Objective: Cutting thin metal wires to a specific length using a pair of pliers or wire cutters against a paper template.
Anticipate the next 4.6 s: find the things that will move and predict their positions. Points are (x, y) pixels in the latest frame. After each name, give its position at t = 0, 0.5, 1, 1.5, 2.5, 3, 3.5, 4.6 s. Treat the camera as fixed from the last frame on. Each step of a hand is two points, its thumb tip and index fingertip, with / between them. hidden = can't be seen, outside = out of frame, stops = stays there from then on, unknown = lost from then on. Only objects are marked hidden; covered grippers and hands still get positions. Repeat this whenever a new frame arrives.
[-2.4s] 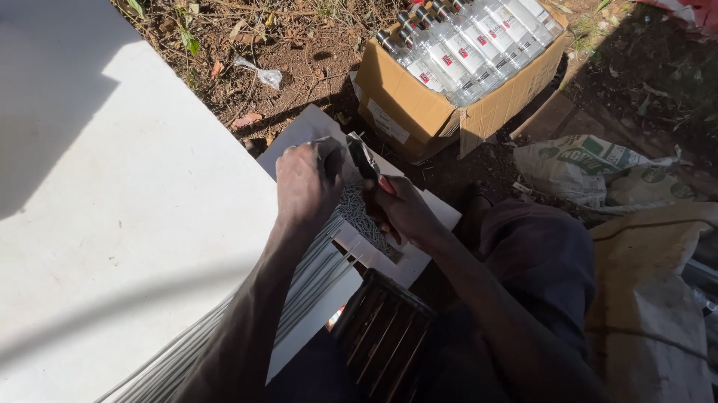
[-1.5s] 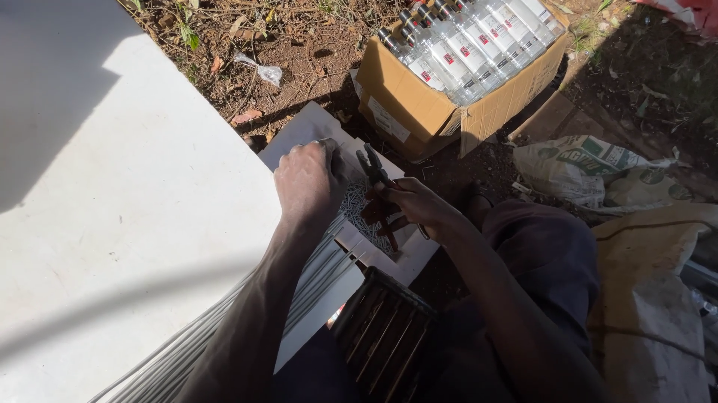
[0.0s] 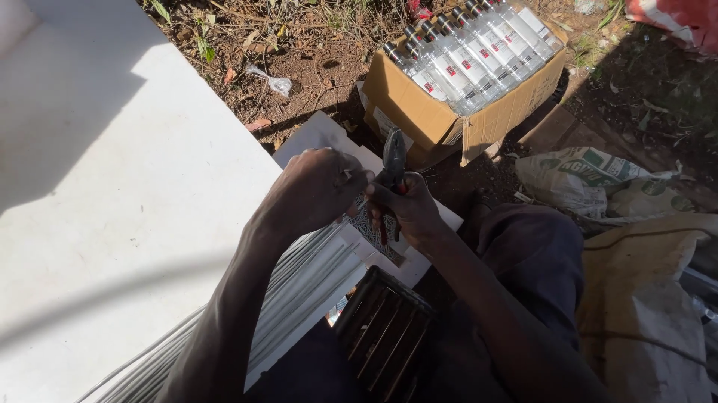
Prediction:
red-handled pliers: (389, 177) (410, 169) (438, 149) (394, 223) (385, 195) (351, 206) (331, 216) (343, 213)
long thin metal wire: (196, 313) (215, 298) (227, 274) (214, 247) (220, 200) (213, 199) stops
left hand: (361, 184)/(366, 192) (373, 200)/(369, 195) (366, 179)/(369, 182) (313, 154)/(318, 161) (336, 147)/(343, 136) (333, 142)/(334, 129) (333, 134)/(340, 134) (334, 138)/(332, 141)
right hand: (365, 189)/(368, 197) (389, 168)/(383, 177) (426, 134)/(411, 141) (371, 252)/(373, 234) (378, 202)/(369, 202) (352, 191)/(340, 205) (320, 218)/(318, 204) (344, 210)/(338, 207)

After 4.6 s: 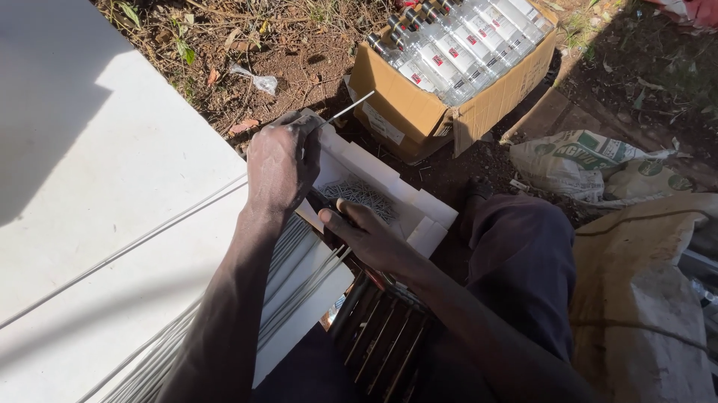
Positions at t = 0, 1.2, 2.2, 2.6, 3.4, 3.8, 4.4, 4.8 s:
red-handled pliers: (330, 216) (376, 159) (383, 160) (378, 170) (379, 182) (364, 166) (364, 157) (365, 159)
long thin metal wire: (191, 209) (200, 225) (196, 233) (197, 220) (192, 238) (195, 224) (192, 237) (191, 237)
left hand: (313, 140)/(312, 143) (330, 170)/(320, 175) (328, 168)/(319, 170) (325, 162)/(320, 169) (317, 159)/(312, 160) (315, 170)/(318, 171) (320, 176)/(318, 175) (320, 176)/(321, 173)
right hand: (330, 214)/(324, 210) (364, 168)/(377, 192) (363, 164)/(378, 196) (372, 168)/(372, 195) (373, 184)/(378, 206) (362, 176)/(377, 191) (352, 163)/(370, 192) (353, 176)/(369, 194)

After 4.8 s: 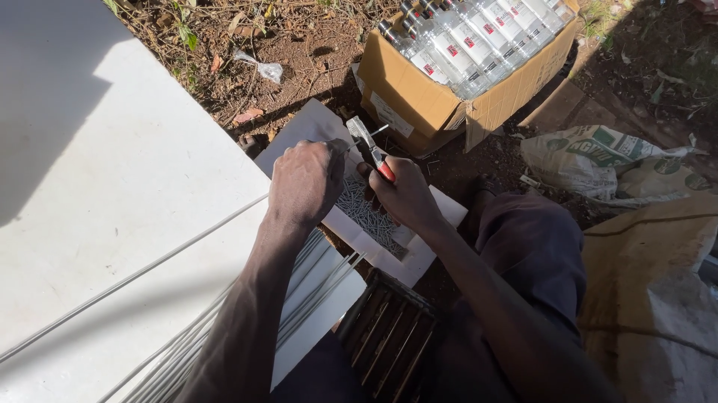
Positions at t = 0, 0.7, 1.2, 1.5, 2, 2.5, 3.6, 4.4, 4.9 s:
red-handled pliers: (377, 158) (378, 157) (379, 153) (394, 150) (388, 163) (387, 176) (368, 147) (367, 166) (385, 168)
long thin metal wire: (196, 238) (196, 246) (197, 244) (194, 226) (195, 221) (192, 230) (192, 242) (190, 229) (191, 210)
left hand: (331, 176)/(331, 172) (325, 175)/(329, 175) (324, 169)/(326, 176) (315, 166)/(320, 170) (324, 152)/(324, 158) (322, 151)/(322, 162) (328, 169)/(326, 169) (329, 154)/(324, 160) (322, 162)/(320, 162)
right hand: (364, 175)/(381, 195) (371, 161)/(374, 202) (374, 160)/(387, 188) (379, 154)/(393, 184) (387, 159)/(386, 187) (387, 183)/(399, 201) (372, 153)/(377, 186) (379, 156)/(360, 185) (388, 165)/(385, 192)

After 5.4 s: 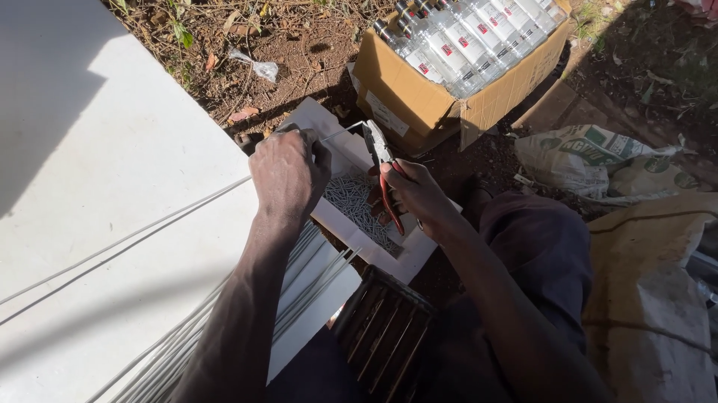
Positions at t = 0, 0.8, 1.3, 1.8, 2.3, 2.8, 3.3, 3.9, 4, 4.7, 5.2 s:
red-handled pliers: (385, 166) (376, 158) (370, 153) (373, 153) (373, 157) (379, 175) (365, 159) (365, 154) (365, 153) (376, 157) (368, 159)
long thin metal wire: (188, 207) (194, 219) (192, 231) (188, 233) (187, 228) (179, 219) (187, 224) (186, 243) (185, 243) (188, 248) (188, 248)
left hand: (311, 154)/(320, 156) (317, 159)/(327, 163) (324, 169)/(328, 167) (316, 167)/(320, 164) (316, 158)/(320, 156) (311, 150)/(315, 151) (318, 160)/(323, 165) (321, 162)/(326, 169) (322, 161)/(329, 169) (313, 159)/(320, 167) (316, 161)/(322, 169)
right hand: (379, 164)/(373, 184) (371, 168)/(382, 175) (368, 167)/(380, 187) (375, 166)/(382, 184) (365, 167)/(384, 182) (369, 172)/(383, 173) (368, 171)/(370, 166) (370, 170)/(370, 161) (366, 162)/(371, 184) (377, 173)/(383, 175) (375, 177)/(380, 173)

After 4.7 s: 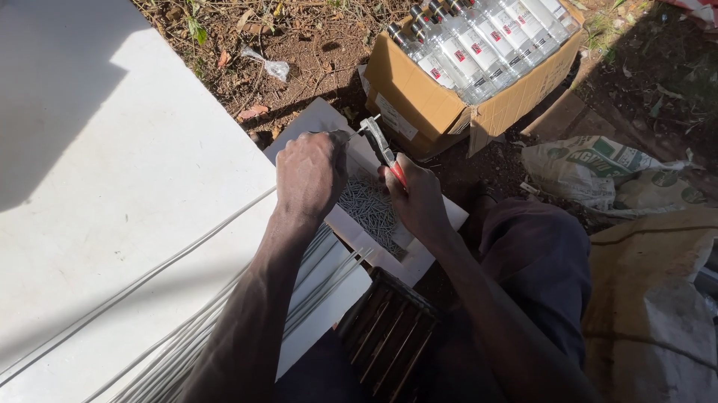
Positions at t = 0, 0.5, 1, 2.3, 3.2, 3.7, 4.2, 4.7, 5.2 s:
red-handled pliers: (388, 158) (380, 160) (379, 184) (380, 151) (392, 154) (387, 155) (384, 176) (394, 169) (382, 163)
long thin metal wire: (200, 241) (199, 240) (194, 238) (200, 234) (197, 224) (200, 219) (194, 211) (196, 226) (200, 211)
right hand: (388, 174)/(394, 177) (386, 178)/(392, 174) (373, 182)/(382, 189) (380, 164)/(394, 187) (386, 162)/(394, 189) (386, 167)/(399, 187) (392, 163)/(391, 190) (394, 177)/(403, 199) (385, 179)/(389, 195)

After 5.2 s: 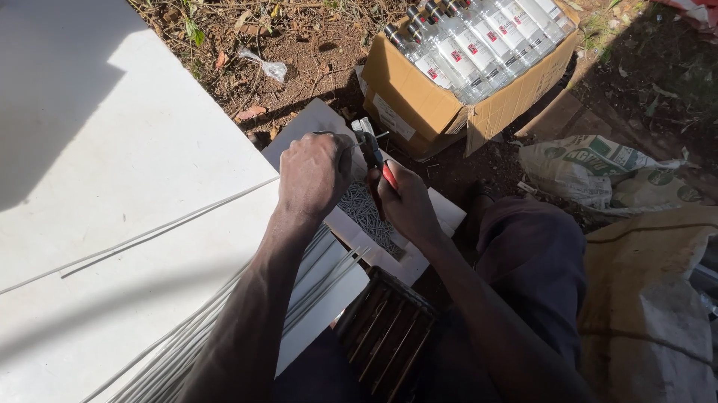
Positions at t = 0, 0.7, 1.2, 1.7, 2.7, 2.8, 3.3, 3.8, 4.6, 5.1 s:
long thin metal wire: (197, 212) (205, 222) (204, 222) (201, 224) (222, 211) (225, 208) (228, 210) stops
right hand: (383, 179)/(386, 195) (385, 169)/(391, 187) (380, 171)/(386, 198) (394, 177)/(399, 172) (383, 174)/(386, 188) (383, 176)/(386, 182) (381, 181)/(395, 190) (383, 172)/(392, 192) (396, 182)/(401, 175) (382, 179)/(389, 164)

